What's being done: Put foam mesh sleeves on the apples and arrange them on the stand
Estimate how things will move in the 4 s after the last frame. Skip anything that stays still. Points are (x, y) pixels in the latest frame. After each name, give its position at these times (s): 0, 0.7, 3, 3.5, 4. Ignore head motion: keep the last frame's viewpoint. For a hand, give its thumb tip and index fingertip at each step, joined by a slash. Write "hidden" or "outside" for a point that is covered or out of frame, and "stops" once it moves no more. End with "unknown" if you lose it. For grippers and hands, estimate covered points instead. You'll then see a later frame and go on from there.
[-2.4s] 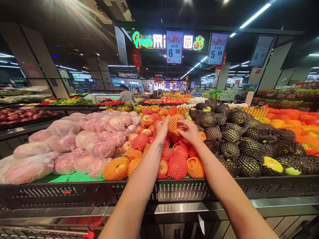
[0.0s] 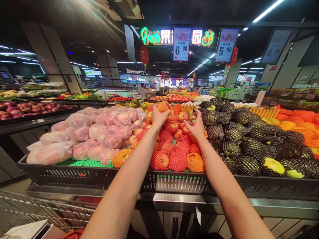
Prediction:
apple in orange foam sleeve: (163, 108) (175, 135) stops
red foam mesh sleeve: hidden hidden (150, 143) (179, 123) (179, 124)
left hand: (170, 111)/(161, 106) (137, 151)/(134, 140) (150, 143)/(148, 138) (176, 121)/(174, 120) (179, 121)/(175, 118)
right hand: (184, 121)/(194, 108) (175, 130)/(176, 126) (178, 124)/(178, 122) (182, 121)/(181, 121) (180, 124)/(180, 123)

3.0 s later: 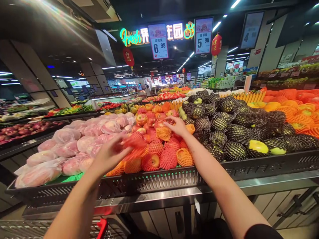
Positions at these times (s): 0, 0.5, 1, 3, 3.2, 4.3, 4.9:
red foam mesh sleeve: (135, 147) (164, 121) (164, 122) (170, 125) (165, 126) (169, 128) (172, 127)
red apple: hidden hidden hidden (132, 111) (153, 111) hidden (173, 128)
left hand: (133, 147)/(132, 142) (162, 120)/(160, 119) (164, 119)/(160, 117) (139, 108)/(131, 112) (145, 105)/(153, 110) unknown
right hand: (164, 123)/(164, 121) (166, 119)/(167, 119) (165, 122)/(165, 121) (168, 118)/(169, 117) (167, 121)/(167, 119) (170, 115)/(174, 117) (172, 114)/(175, 117)

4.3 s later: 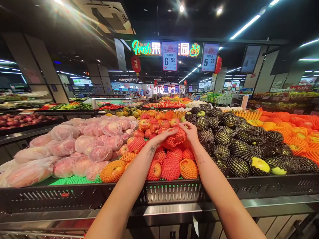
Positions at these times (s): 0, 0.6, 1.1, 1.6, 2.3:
red foam mesh sleeve: (175, 137) (178, 136) (177, 134) (146, 118) hidden
red apple: hidden (179, 138) (179, 135) (151, 118) (144, 125)
right hand: (178, 125)/(180, 127) (179, 124)/(181, 127) (181, 121)/(180, 126) (183, 120)/(181, 118) (182, 121)/(182, 120)

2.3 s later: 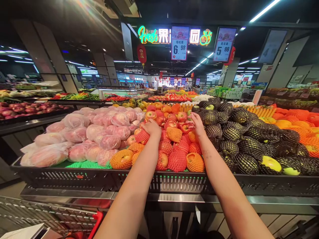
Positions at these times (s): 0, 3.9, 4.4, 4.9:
red foam mesh sleeve: hidden (188, 123) (182, 126) (181, 126)
right hand: (190, 114)/(190, 114) (190, 119)/(193, 121) (182, 127)/(186, 115) (183, 127)/(186, 113)

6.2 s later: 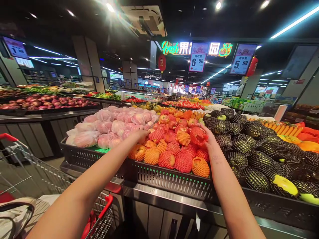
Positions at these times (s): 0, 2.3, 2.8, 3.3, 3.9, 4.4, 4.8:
red foam mesh sleeve: (198, 136) (192, 136) (192, 138) (191, 137) (188, 134) (190, 130) (188, 130)
red apple: hidden hidden (190, 140) (191, 137) (189, 132) (190, 128) (189, 128)
right hand: (199, 123)/(196, 125) (191, 129)/(192, 125) (194, 125)/(196, 124) (195, 126)/(197, 132) (198, 123)/(192, 124) (183, 134)/(191, 122) (185, 136)/(193, 118)

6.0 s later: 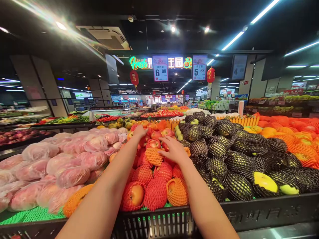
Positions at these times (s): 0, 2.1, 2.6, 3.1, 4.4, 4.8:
red foam mesh sleeve: hidden hidden hidden outside (172, 133) (172, 132)
right hand: (159, 152)/(157, 139) (166, 139)/(165, 139) (165, 140)/(164, 140) (160, 142)/(160, 143) (173, 133)/(175, 131) (182, 126)/(174, 127)

